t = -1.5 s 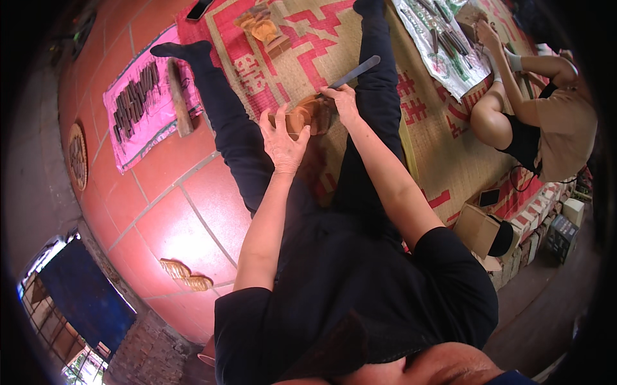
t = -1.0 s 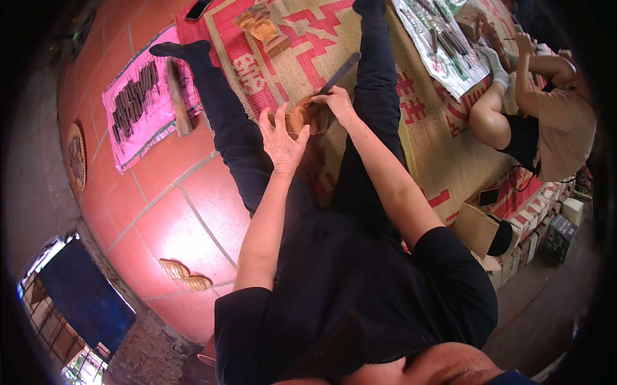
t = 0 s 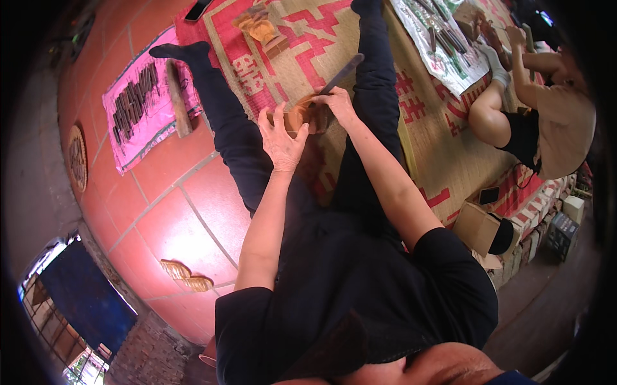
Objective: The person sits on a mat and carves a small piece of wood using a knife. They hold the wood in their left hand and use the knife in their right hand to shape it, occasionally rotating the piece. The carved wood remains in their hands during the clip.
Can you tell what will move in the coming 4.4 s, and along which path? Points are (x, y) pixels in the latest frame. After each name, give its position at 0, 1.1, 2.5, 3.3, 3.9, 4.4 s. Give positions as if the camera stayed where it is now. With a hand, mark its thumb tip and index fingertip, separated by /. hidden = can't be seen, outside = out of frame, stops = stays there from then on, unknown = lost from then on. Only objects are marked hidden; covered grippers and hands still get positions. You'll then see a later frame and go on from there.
carved wooden piece: (308, 116) (301, 114) (298, 113) (294, 112) (296, 110) (302, 111)
left hand: (305, 126)/(283, 105) (297, 118)/(271, 99) (291, 116)/(265, 99) (284, 114)/(259, 100) (288, 115)/(261, 99) (294, 115)/(268, 97)

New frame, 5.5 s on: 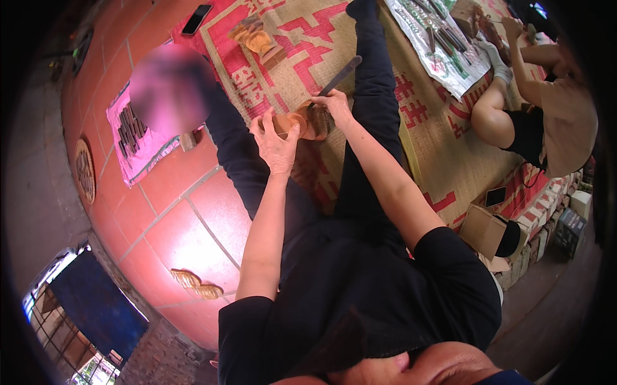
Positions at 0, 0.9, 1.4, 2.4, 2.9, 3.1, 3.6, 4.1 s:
carved wooden piece: (304, 122) (304, 123) (306, 125) (314, 141) (317, 151) (320, 152) stops
flat metal carving knife: (335, 80) (335, 82) (345, 82) (341, 94) (331, 102) (339, 97) (334, 104) (333, 102)
left hand: (297, 127)/(271, 110) (299, 131)/(272, 112) (301, 137)/(272, 113) (319, 166)/(301, 147) (323, 176)/(315, 157) (325, 179)/(321, 161) (328, 181)/(329, 166) (328, 183)/(332, 166)
right hand: (314, 97)/(316, 96) (313, 98)/(316, 95) (319, 95)/(321, 93) (317, 116)/(315, 113) (318, 128)/(316, 121) (322, 123)/(319, 117) (324, 131)/(320, 126) (325, 130)/(322, 126)

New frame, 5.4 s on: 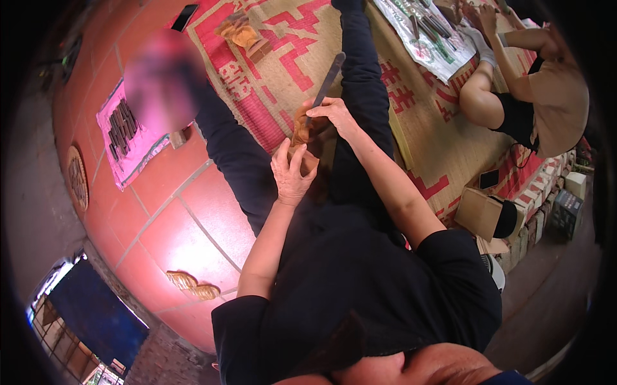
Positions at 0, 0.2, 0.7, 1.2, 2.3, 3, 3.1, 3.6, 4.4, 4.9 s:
carved wooden piece: (304, 136) (304, 133) (305, 134) (302, 132) (302, 130) (300, 130) (303, 133) (303, 133) (302, 122) (297, 113)
flat metal carving knife: (326, 86) (327, 83) (325, 84) (320, 85) (321, 83) (316, 85) (322, 82) (323, 78) (339, 77) (336, 82)
left hand: (313, 164)/(303, 145) (312, 162)/(303, 144) (314, 164)/(305, 145) (313, 161)/(303, 142) (314, 159)/(302, 140) (314, 160)/(301, 141) (315, 160)/(303, 141) (313, 160)/(301, 140) (305, 145)/(284, 121) (291, 111)/(266, 94)
right hand: (311, 112)/(307, 106) (312, 110)/(309, 104) (310, 107)/(309, 102) (309, 109)/(307, 103) (311, 108)/(307, 101) (307, 110)/(306, 104) (309, 106)/(309, 101) (311, 102)/(314, 102) stops

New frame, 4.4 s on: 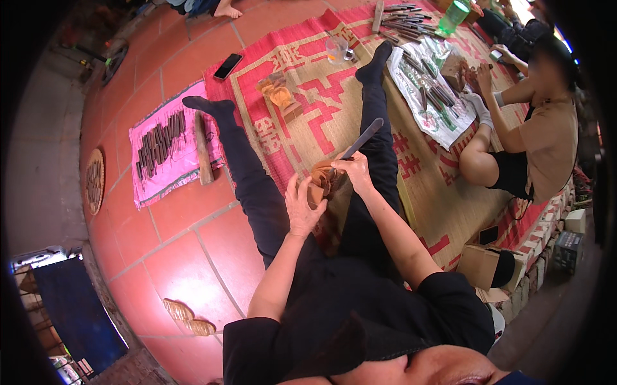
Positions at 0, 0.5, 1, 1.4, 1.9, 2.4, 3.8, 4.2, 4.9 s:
carved wooden piece: (323, 181) (319, 173) (310, 175) (317, 178) (315, 182) (319, 177) (324, 180) (319, 180) (319, 182)
flat metal carving knife: (358, 144) (355, 149) (346, 145) (347, 147) (338, 151) (343, 145) (349, 148) (341, 143) (338, 146)
left hand: (323, 201)/(308, 178) (315, 170)/(295, 152) (301, 170)/(286, 157) (313, 183)/(297, 166) (311, 186)/(296, 168) (320, 184)/(305, 164) (322, 189)/(312, 170) stops
right hand: (333, 163)/(337, 160) (332, 161)/(336, 162) (324, 157)/(325, 153) (324, 157)/(326, 154) (320, 164)/(320, 160) (322, 158)/(323, 157) (329, 158)/(331, 157) (323, 158)/(328, 161) (327, 162)/(328, 162)

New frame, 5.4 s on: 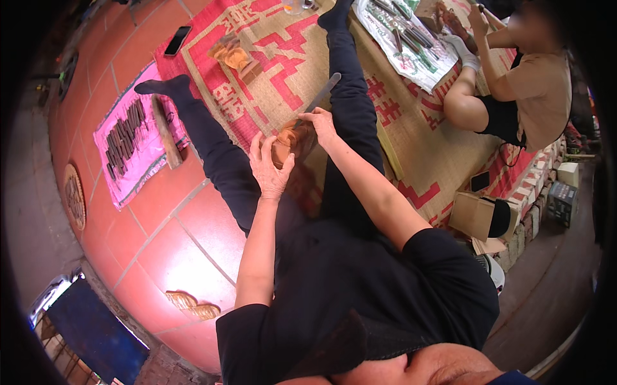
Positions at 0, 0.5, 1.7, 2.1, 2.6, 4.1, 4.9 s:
flat metal carving knife: (319, 97) (304, 101) (330, 109) (332, 117) (327, 120) (327, 107) (321, 101)
left hand: (292, 155)/(273, 137) (295, 160)/(277, 142) (286, 162)/(265, 138) (279, 158)/(257, 136) (279, 157)/(254, 139) (289, 156)/(259, 133) (284, 159)/(258, 136)
right hand: (296, 116)/(302, 118) (290, 120)/(297, 122) (304, 126)/(307, 124) (302, 130)/(306, 128) (301, 134)/(302, 134) (303, 125)/(301, 124) (300, 122)/(298, 116)

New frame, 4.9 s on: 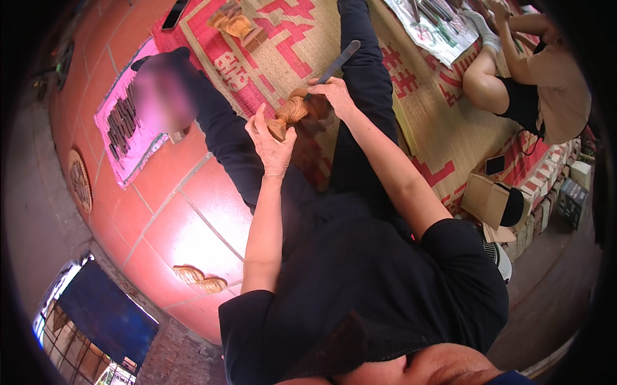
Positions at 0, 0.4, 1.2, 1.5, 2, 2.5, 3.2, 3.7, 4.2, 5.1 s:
flat metal carving knife: (332, 69) (329, 68) (330, 71) (327, 71) (319, 76) (322, 73) (318, 77) (330, 70) (324, 72) (321, 70)
right hand: (309, 91)/(306, 85) (309, 90)/(307, 83) (305, 92)/(303, 86) (307, 93)/(304, 84) (300, 100)/(296, 92) (306, 98)/(300, 91) (303, 101)/(297, 93) (306, 92)/(303, 84) stops

